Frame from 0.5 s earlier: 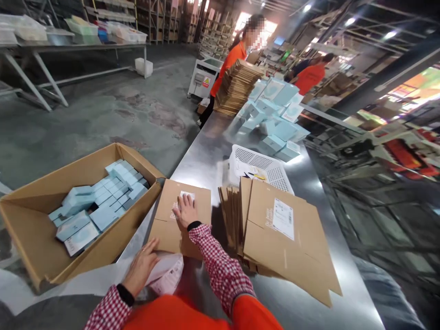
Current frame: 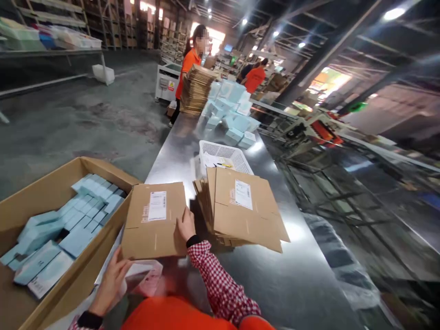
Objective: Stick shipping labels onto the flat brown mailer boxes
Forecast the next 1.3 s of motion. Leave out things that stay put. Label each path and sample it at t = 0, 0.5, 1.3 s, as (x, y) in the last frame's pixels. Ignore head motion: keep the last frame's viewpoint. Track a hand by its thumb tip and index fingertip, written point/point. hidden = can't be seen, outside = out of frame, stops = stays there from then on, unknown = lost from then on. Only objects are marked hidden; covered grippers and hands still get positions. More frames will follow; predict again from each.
flat brown mailer box with shipping label: (155, 220) (194, 232) (362, 285)
strip of white shipping labels: (142, 278) outside outside
left hand: (127, 263)/(130, 264) outside outside

